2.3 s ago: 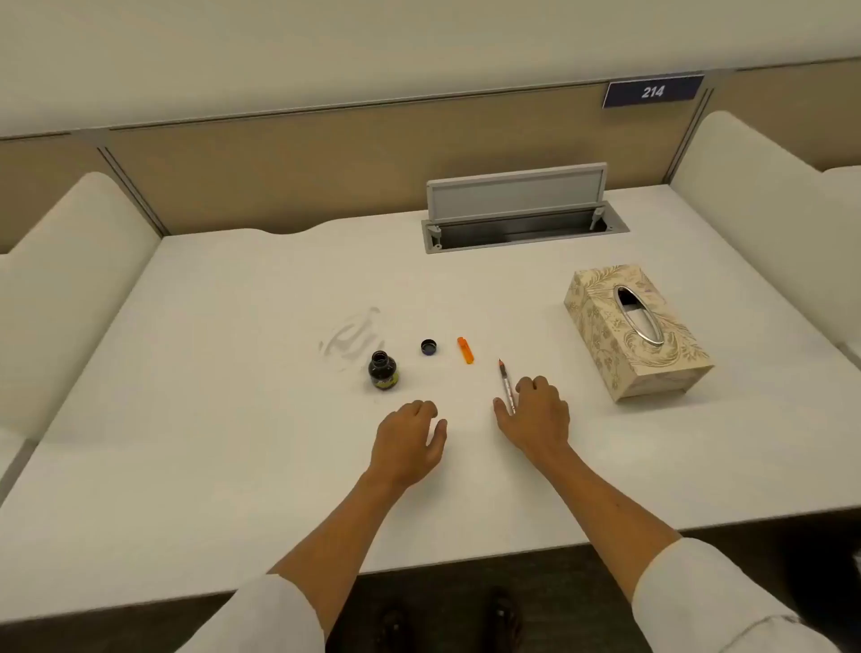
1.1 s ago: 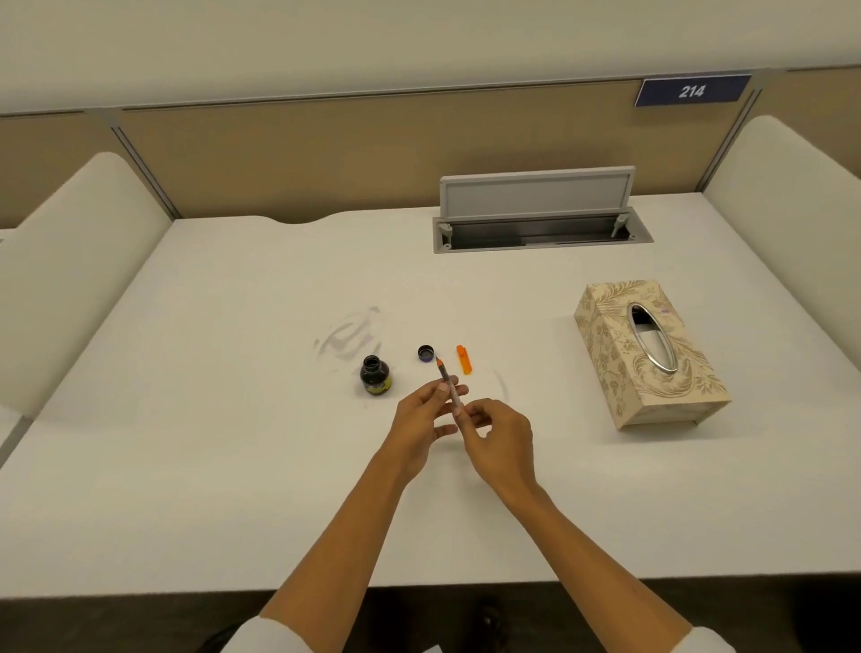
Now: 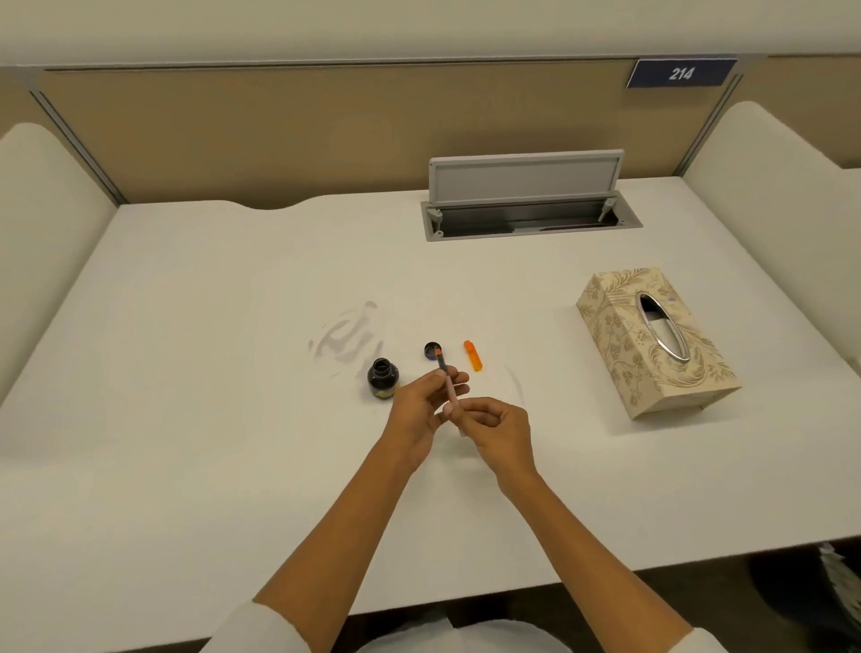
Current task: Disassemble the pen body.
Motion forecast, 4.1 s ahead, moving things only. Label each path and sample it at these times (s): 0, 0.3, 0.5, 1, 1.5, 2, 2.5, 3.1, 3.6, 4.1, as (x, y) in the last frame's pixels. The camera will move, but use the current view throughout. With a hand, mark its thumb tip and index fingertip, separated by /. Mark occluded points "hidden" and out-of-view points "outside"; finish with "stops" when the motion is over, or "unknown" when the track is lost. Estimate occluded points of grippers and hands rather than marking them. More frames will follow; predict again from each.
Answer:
fountain pen nib section with red-ended converter: (445, 369) (452, 372) (453, 378) (455, 381) (448, 378) (449, 366) (450, 359) (452, 353) (453, 360) (448, 368)
silver pen barrel: (453, 396) (471, 410) (469, 407) (474, 406) (473, 413) (468, 397) (465, 385) (470, 384) (475, 413) (488, 410)
left hand: (444, 377)/(460, 375) (452, 377)/(468, 375) (452, 383)/(469, 380) (454, 385)/(471, 382) (448, 381)/(463, 378) (447, 367)/(465, 365) (447, 360)/(467, 359) (451, 356)/(471, 355) (450, 358)/(469, 357) (440, 358)/(459, 355)
right hand: (447, 405)/(452, 404) (473, 401)/(455, 414) (462, 413)/(466, 415) (470, 410)/(465, 408) (473, 401)/(460, 405) (472, 393)/(452, 400) (462, 391)/(455, 386) (472, 381)/(455, 386) (461, 396)/(452, 391) (483, 422)/(486, 412)

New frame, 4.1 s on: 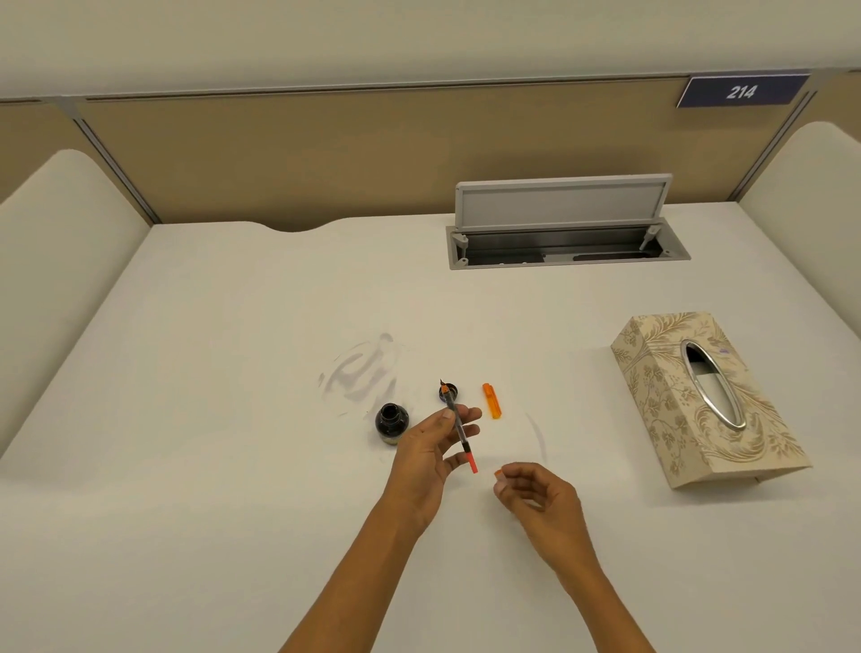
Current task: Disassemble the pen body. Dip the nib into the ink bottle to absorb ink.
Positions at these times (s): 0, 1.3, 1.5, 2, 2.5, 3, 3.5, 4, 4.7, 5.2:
fountain pen nib section with red-ended converter: (459, 425) (468, 434) (466, 434) (458, 435) (457, 427) (435, 401) (400, 402) (391, 405) (384, 408) (383, 405)
silver pen barrel: (502, 478) (526, 489) (518, 506) stops
left hand: (451, 413)/(472, 410) (465, 421)/(480, 419) (462, 421)/(476, 418) (452, 422)/(468, 419) (454, 420)/(469, 415) (406, 445)/(394, 429) (398, 437)/(383, 392) (399, 411)/(396, 387) (393, 403)/(392, 388) (392, 400)/(389, 389)
right hand: (496, 485)/(501, 474) (510, 486)/(529, 474) (526, 468)/(550, 447) (498, 457)/(510, 438) (472, 464)/(474, 451) (465, 412)/(457, 409) (424, 388)/(413, 390) (404, 388)/(391, 385) (396, 389)/(381, 394) (391, 388)/(374, 395)

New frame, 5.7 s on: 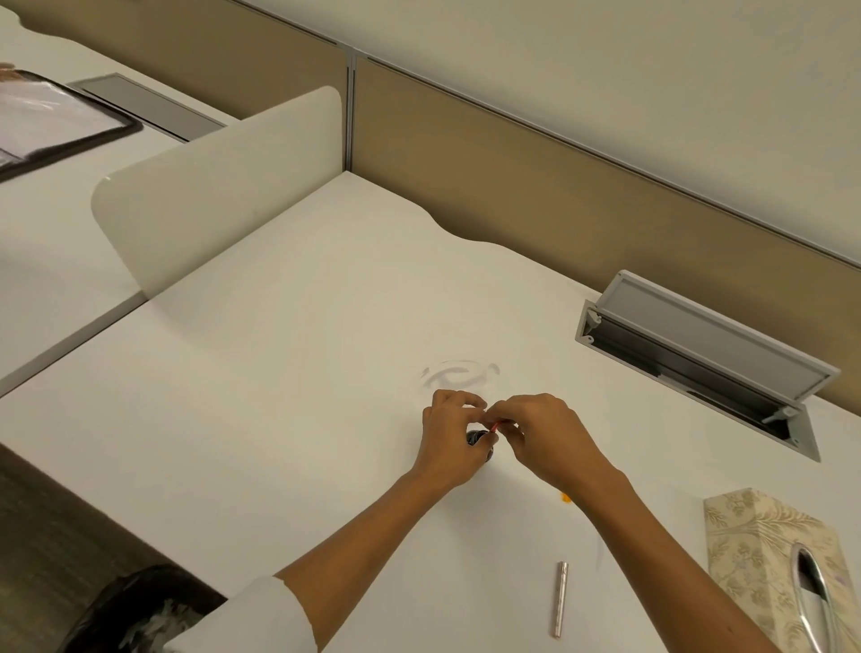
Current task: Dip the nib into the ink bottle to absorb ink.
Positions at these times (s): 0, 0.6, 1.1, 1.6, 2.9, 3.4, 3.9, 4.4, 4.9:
right hand: (502, 422)/(482, 420) (498, 423)/(482, 421) (497, 425)/(504, 428) (501, 428)/(490, 426) (497, 422)/(514, 434) (504, 428)/(502, 429) (499, 430)/(499, 421) (497, 431)/(501, 421) (501, 418)/(511, 431)

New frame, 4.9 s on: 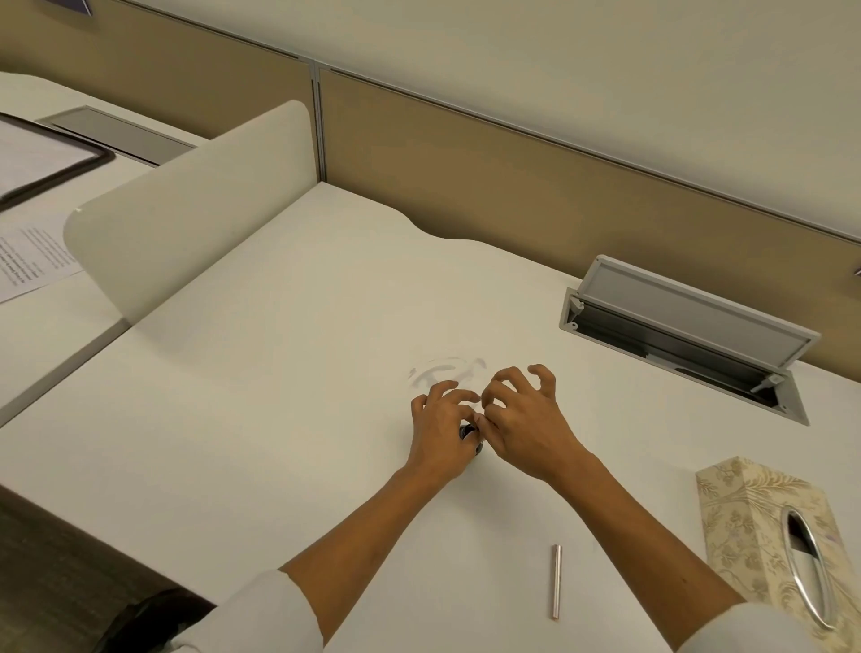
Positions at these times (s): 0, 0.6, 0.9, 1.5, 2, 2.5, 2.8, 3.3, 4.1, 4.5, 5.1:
fountain pen nib section with red-ended converter: (474, 427) (473, 427) (474, 427) (477, 426) (477, 425) (476, 426) (478, 426) (479, 422) (468, 418) (459, 415) (445, 415)
left hand: (475, 428)/(478, 425) (474, 428)/(477, 426) (480, 422)/(478, 421) (483, 421)/(480, 420) (480, 420)/(479, 417) (482, 419)/(481, 420) (484, 419)/(481, 416) (479, 425)/(482, 417) (473, 416)/(471, 411) (457, 409)/(457, 403) (440, 412)/(434, 406)
right hand: (485, 411)/(497, 422) (481, 413)/(500, 426) (488, 425)/(483, 422) (490, 425)/(488, 424) (484, 427)/(487, 412) (486, 423)/(488, 423) (485, 424)/(487, 421) (481, 428)/(485, 409) (496, 442)/(501, 398) (504, 439)/(503, 398) (539, 393)/(511, 391)

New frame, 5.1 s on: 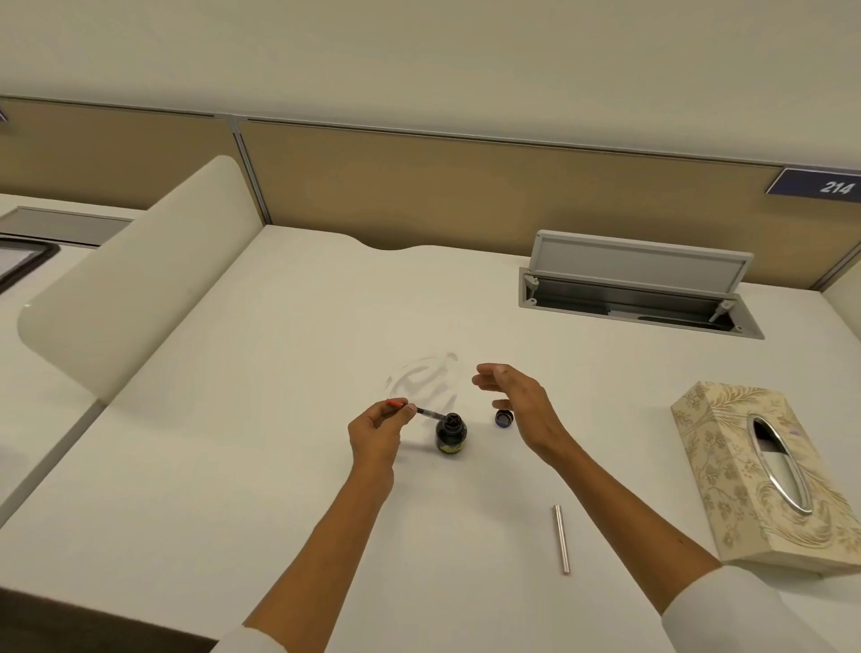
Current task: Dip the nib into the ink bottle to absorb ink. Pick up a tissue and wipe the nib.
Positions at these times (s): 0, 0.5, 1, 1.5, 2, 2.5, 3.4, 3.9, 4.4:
fountain pen nib section with red-ended converter: (421, 411) (418, 414) (416, 416) (418, 417) (427, 405) (474, 387) (624, 388) (670, 387) (657, 394)
left hand: (415, 409)/(409, 405) (413, 413)/(408, 411) (411, 414)/(405, 411) (412, 415)/(407, 411) (416, 406)/(412, 406) (464, 393)/(461, 393) (613, 399)/(615, 398) (663, 397)/(664, 396) (649, 404)/(648, 403)
right hand: (497, 368)/(475, 373) (509, 358)/(477, 373) (518, 361)/(481, 377) (521, 362)/(484, 379) (532, 364)/(489, 379) (601, 378)/(533, 377) (781, 423)/(705, 407) (811, 480)/(791, 447) (772, 469)/(769, 459)

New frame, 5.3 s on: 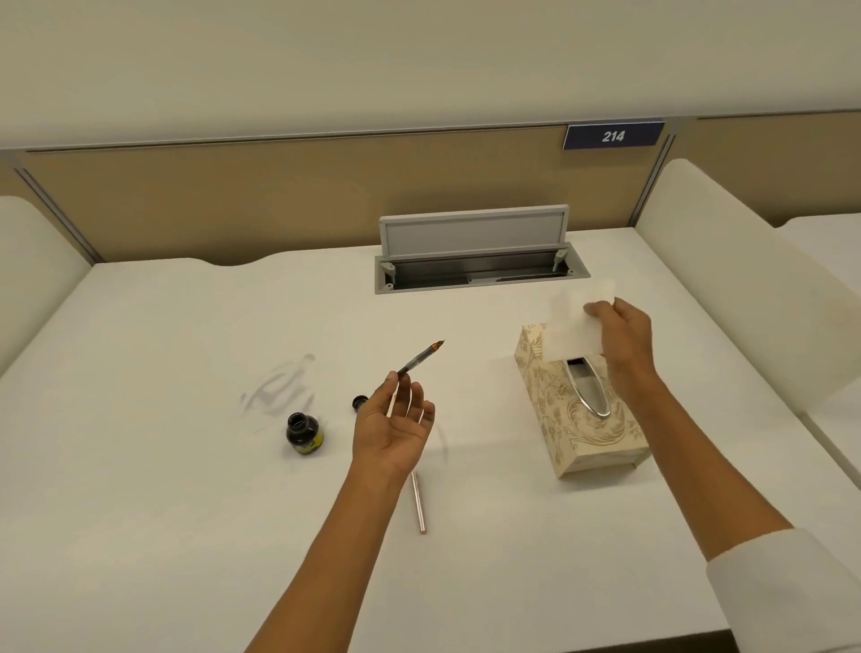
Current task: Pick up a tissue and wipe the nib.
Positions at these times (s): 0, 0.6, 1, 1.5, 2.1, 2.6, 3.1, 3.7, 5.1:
fountain pen nib section with red-ended converter: (412, 364) (350, 389) (317, 400) (316, 404) (322, 402) (334, 431) (349, 440) (353, 418) (339, 409)
white tissue: (576, 320) (410, 381) (369, 388) (360, 386) (345, 381) (331, 380) (339, 384) (331, 378) (315, 387)
left hand: (408, 375)/(408, 374) (343, 405)/(344, 403) (312, 414)/(310, 414) (311, 421)/(308, 418) (320, 422)/(318, 419) (315, 432)/(328, 428) (334, 392)/(349, 386) (329, 383)/(333, 378) (311, 388)/(308, 387)
right hand: (587, 305)/(584, 312) (424, 380)/(423, 365) (380, 388)/(378, 380) (368, 394)/(373, 376) (370, 377)/(344, 381) (340, 388)/(349, 375) (338, 398)/(349, 384) (349, 430)/(361, 422) (357, 427)/(350, 425)

